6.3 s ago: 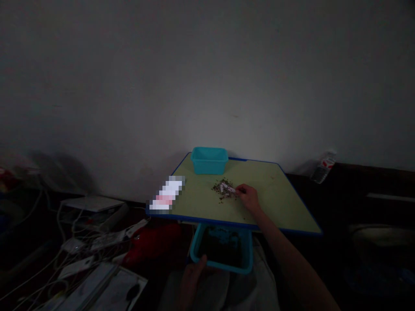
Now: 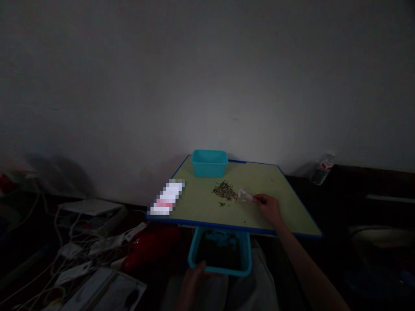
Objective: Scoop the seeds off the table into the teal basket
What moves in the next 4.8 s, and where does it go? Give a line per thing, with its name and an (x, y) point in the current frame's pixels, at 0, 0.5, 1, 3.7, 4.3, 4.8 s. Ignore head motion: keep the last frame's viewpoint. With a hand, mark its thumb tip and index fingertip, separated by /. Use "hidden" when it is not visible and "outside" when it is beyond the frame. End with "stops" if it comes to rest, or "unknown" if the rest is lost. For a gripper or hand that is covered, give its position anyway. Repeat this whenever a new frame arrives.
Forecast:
teal plastic basket with dark contents: hidden hidden (221, 250) (216, 248) (215, 248) (212, 248)
small clear plastic scoop: (246, 195) (240, 198) (230, 208) (228, 209) (229, 212) (221, 201)
right hand: (255, 199)/(253, 199) (249, 204)/(246, 203) (241, 214)/(237, 213) (238, 214)/(235, 214) (240, 217)/(238, 216) (230, 207)/(226, 205)

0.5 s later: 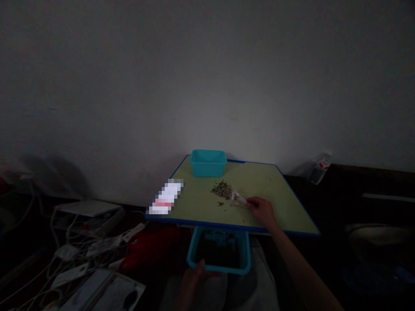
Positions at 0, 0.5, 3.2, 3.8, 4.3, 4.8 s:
teal plastic basket with dark contents: hidden (221, 250) (215, 248) (215, 248) (211, 248) (208, 247)
small clear plastic scoop: (239, 198) (229, 207) (227, 209) (228, 211) (220, 201) (218, 211)
right hand: (248, 203)/(246, 202) (240, 213)/(236, 213) (237, 214)/(234, 213) (239, 217)/(237, 216) (229, 207)/(226, 205) (228, 215)/(226, 213)

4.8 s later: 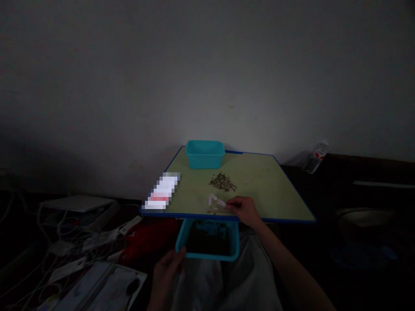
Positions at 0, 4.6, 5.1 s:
small clear plastic scoop: (217, 203) (237, 181) (237, 180)
right hand: (227, 206)/(225, 205) (246, 186)/(243, 187) (245, 186)/(244, 185)

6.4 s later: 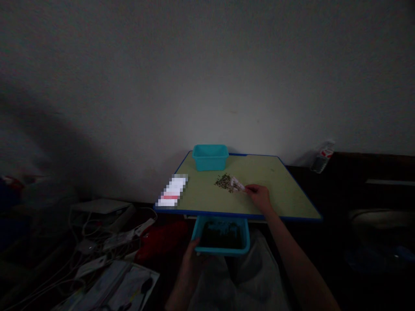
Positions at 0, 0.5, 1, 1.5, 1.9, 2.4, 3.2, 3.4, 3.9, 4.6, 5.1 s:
small clear plastic scoop: (237, 184) (237, 185) (237, 186) (238, 186) (238, 186) (238, 186) (238, 187) (238, 189) (237, 189) (236, 196) (234, 202)
right hand: (247, 190)/(244, 188) (245, 190)/(244, 189) (245, 191)/(243, 190) (248, 191)/(246, 190) (248, 191)/(246, 190) (249, 191)/(246, 190) (248, 192)/(246, 191) (248, 192)/(246, 191) (246, 193)/(245, 192) (245, 199)/(244, 199) (244, 207)/(242, 207)

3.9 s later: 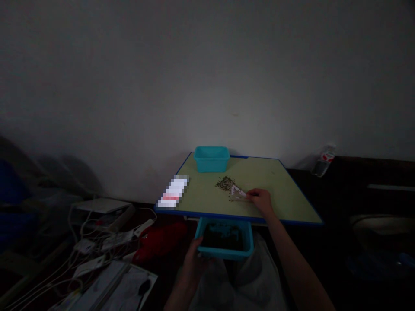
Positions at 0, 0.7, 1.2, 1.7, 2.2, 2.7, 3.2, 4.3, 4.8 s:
small clear plastic scoop: (238, 192) (237, 198) (235, 205) (243, 191) (237, 190) (241, 194) (238, 194) (232, 197) (232, 193)
right hand: (247, 196)/(246, 195) (246, 202)/(245, 201) (244, 210)/(243, 209) (252, 197)/(250, 197) (247, 196)/(245, 195) (250, 199)/(248, 198) (249, 199)/(246, 199) (243, 203)/(240, 202) (241, 197)/(238, 195)

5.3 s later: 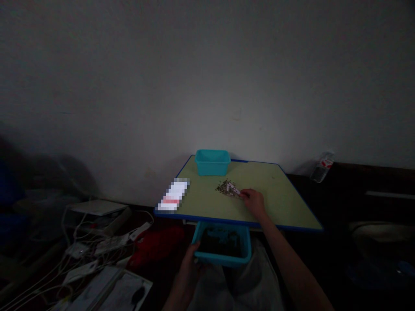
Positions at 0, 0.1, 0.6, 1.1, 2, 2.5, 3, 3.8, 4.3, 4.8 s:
small clear plastic scoop: (233, 189) (233, 188) (235, 185) (240, 191) (251, 205) (240, 209) (250, 186) (243, 188) (241, 189) (239, 190)
right hand: (242, 194)/(239, 193) (242, 193)/(239, 191) (243, 190)/(240, 188) (250, 197)/(248, 196) (260, 213)/(257, 213) (252, 214)/(248, 213) (258, 193)/(255, 190) (251, 194)/(249, 192) (250, 195)/(246, 194) (249, 196)/(245, 194)

